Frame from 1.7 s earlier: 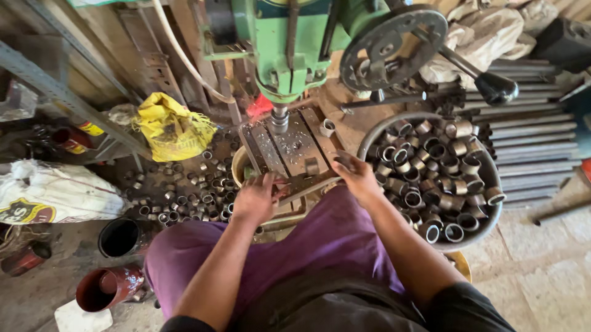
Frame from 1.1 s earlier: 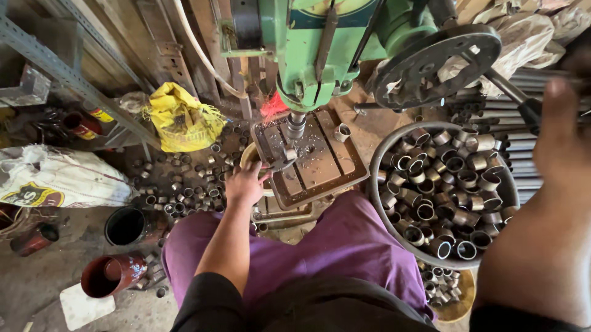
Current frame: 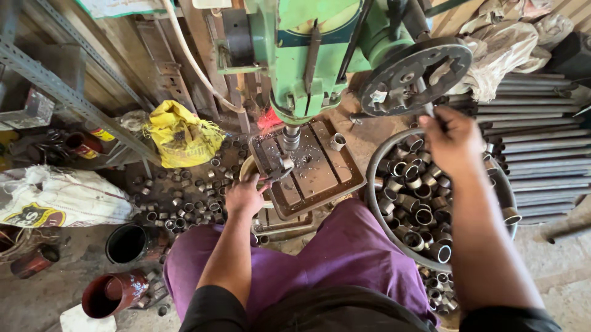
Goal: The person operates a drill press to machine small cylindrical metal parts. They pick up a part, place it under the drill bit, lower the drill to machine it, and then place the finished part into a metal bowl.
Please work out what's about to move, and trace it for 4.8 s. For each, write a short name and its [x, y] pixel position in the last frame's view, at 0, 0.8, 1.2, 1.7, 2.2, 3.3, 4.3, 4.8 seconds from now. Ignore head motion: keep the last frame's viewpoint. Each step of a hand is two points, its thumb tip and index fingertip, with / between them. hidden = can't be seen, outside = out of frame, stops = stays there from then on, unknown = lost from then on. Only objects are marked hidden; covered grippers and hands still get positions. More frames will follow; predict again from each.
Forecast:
drill press feed wheel with lever handles: [416, 77] [407, 78] [405, 75] [409, 77] [419, 77] [441, 80] [423, 83] [419, 81]
left hand: [267, 185]/[258, 181] [268, 185]/[261, 179] [262, 198]/[259, 176] [268, 186]/[258, 183] stops
right hand: [424, 119]/[425, 116] [419, 116]/[418, 122] [417, 113]/[418, 114] [413, 116]/[416, 116] [410, 116]/[412, 118] [435, 73]/[414, 74] [421, 121]/[427, 110] [419, 113]/[423, 107]

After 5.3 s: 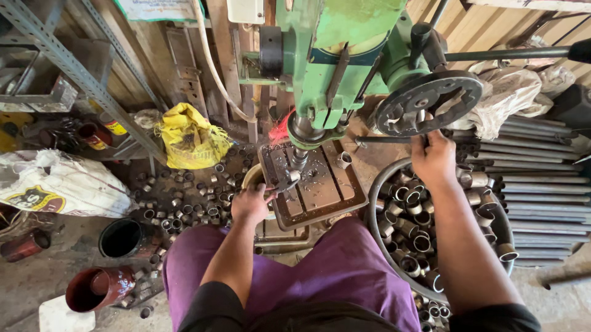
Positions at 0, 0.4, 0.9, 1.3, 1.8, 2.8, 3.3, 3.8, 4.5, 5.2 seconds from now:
drill press feed wheel with lever handles: [427, 104] [441, 101] [441, 101] [441, 101] [441, 101] [441, 101] [441, 101] [441, 101] [447, 105] [443, 106]
metal pliers: [279, 187] [277, 186] [265, 188] [188, 214] [255, 195] [313, 212] [313, 213] [316, 212] [282, 186] [283, 186]
short metal sleeve: [294, 175] [291, 175] [282, 177] hidden hidden hidden hidden hidden hidden hidden
short metal sleeve: hidden hidden hidden hidden [422, 211] [332, 201] [331, 201] [335, 201] [297, 174] [297, 175]
left hand: [269, 191]/[264, 190] [270, 195]/[263, 187] [250, 198]/[250, 190] [207, 212]/[179, 204] [236, 218]/[244, 211] [296, 218]/[296, 212] [299, 216]/[295, 208] [292, 218]/[292, 206] [277, 193]/[267, 186] [276, 193]/[269, 186]
right hand: [415, 136]/[418, 130] [479, 154]/[556, 126] [499, 182]/[542, 166] [417, 218]/[430, 210] [413, 211]/[417, 200] [345, 197]/[347, 185] [336, 201]/[340, 187] [340, 199]/[339, 189] [512, 136]/[518, 117] [439, 150]/[435, 150]

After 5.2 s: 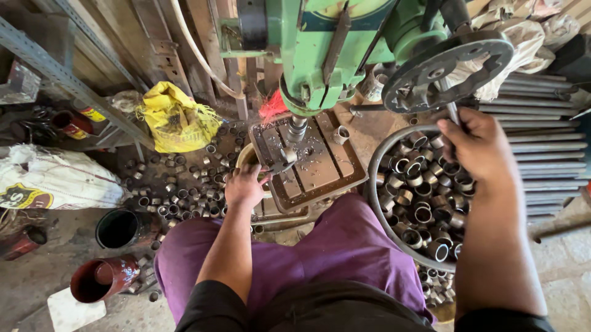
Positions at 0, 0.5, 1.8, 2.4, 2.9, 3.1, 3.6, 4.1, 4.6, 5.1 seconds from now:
drill press feed wheel with lever handles: [445, 74] [444, 73] [434, 73] [433, 74] [434, 72] [431, 75] [439, 81] [443, 75] [436, 75] [428, 73]
right hand: [439, 122]/[434, 122] [444, 121]/[442, 128] [428, 115]/[429, 116] [422, 112]/[420, 111] [418, 112]/[416, 116] [410, 111]/[404, 121] outside [459, 75]/[449, 52] [435, 110]/[436, 101] [413, 108]/[415, 102]

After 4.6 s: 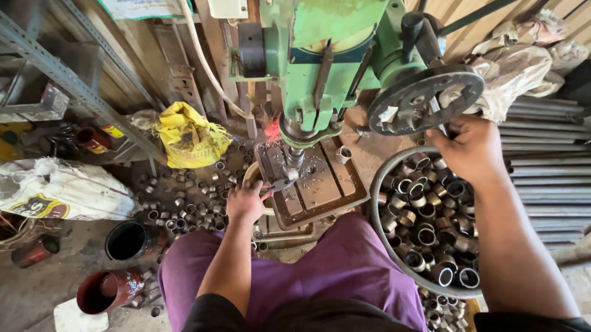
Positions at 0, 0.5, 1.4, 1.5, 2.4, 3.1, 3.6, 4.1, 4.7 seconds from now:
drill press feed wheel with lever handles: [427, 100] [421, 97] [444, 99] stops
metal pliers: [277, 185] [279, 185] [265, 187] [264, 189] [297, 209] [319, 217] [286, 194] [281, 185] [281, 184]
short metal sleeve: [292, 174] [292, 174] [280, 174] [278, 176] hidden hidden hidden hidden hidden
short metal sleeve: hidden hidden hidden hidden [393, 208] [344, 207] [302, 182] [296, 173] [296, 172]
left hand: [271, 193]/[261, 187] [271, 194]/[262, 191] [251, 200]/[248, 192] [245, 204]/[245, 198] [284, 225]/[287, 220] [296, 229]/[299, 222] [277, 203]/[270, 192] [275, 192]/[268, 183] [276, 192]/[266, 185]
right hand: [430, 133]/[431, 124] [410, 130]/[412, 124] [477, 175]/[499, 164] [449, 184]/[459, 173] [388, 208]/[385, 194] [347, 207]/[339, 199] [378, 192]/[376, 180] [482, 136]/[502, 107] [436, 146]/[435, 146]

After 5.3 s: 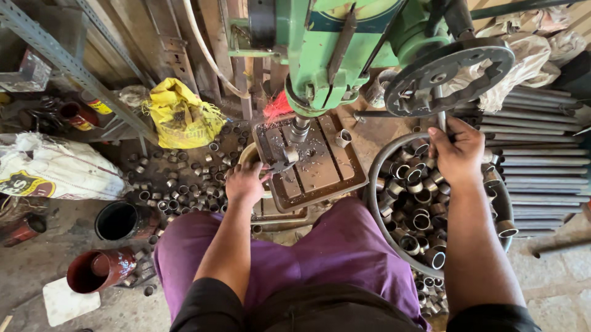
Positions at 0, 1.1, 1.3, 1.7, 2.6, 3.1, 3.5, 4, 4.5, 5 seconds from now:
drill press feed wheel with lever handles: [445, 78] [441, 77] [444, 85] [443, 83] [443, 82] [442, 79] [439, 73] [452, 67] stops
metal pliers: [277, 167] [277, 168] [275, 168] [275, 167] [275, 169] [276, 167] [275, 166] [269, 163] [229, 173] [215, 173]
short metal sleeve: [292, 155] [292, 155] [291, 156] [291, 156] [292, 157] [292, 156] [291, 155] [285, 151] [246, 156] hidden
left hand: [271, 174]/[261, 167] [268, 174]/[262, 170] [268, 173]/[258, 169] [269, 175]/[259, 170] [268, 175]/[258, 169] [268, 174]/[259, 169] [268, 175]/[259, 169] [261, 171]/[251, 163] [213, 198]/[217, 182] [211, 198]/[205, 182]
right hand: [432, 129]/[430, 127] [407, 119]/[406, 122] [450, 86]/[424, 82] outside [440, 121]/[444, 115] [434, 115]/[436, 108] [454, 128]/[481, 107] [495, 160]/[579, 144] [421, 192]/[421, 173] [423, 172]/[420, 168]

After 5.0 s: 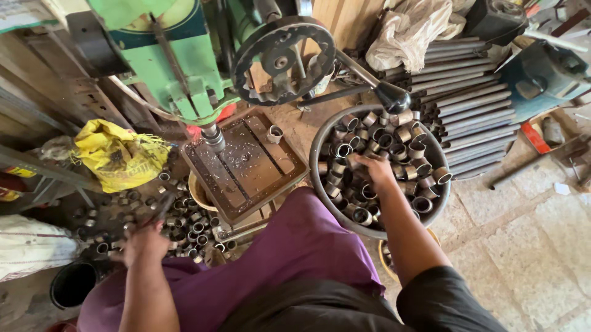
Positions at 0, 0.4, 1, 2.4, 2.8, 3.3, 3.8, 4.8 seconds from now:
drill press feed wheel with lever handles: [286, 62] [286, 62] [286, 62] [315, 68] [320, 69] [322, 66] [323, 65] [342, 63]
metal pliers: [162, 210] [241, 202] [253, 202] [220, 185] stops
short metal sleeve: [354, 160] [304, 177] [278, 187] [233, 172] stops
left hand: [163, 235]/[154, 222] [230, 217]/[237, 214] [233, 219]/[236, 211] [214, 194]/[204, 190] [214, 195]/[202, 189] [214, 194]/[203, 191] stops
right hand: [357, 154]/[355, 151] [311, 165]/[303, 167] [280, 177]/[279, 181] [348, 104]/[343, 87] [340, 109]/[340, 99] [332, 110]/[334, 99] [330, 109]/[332, 98] [327, 110]/[332, 109]

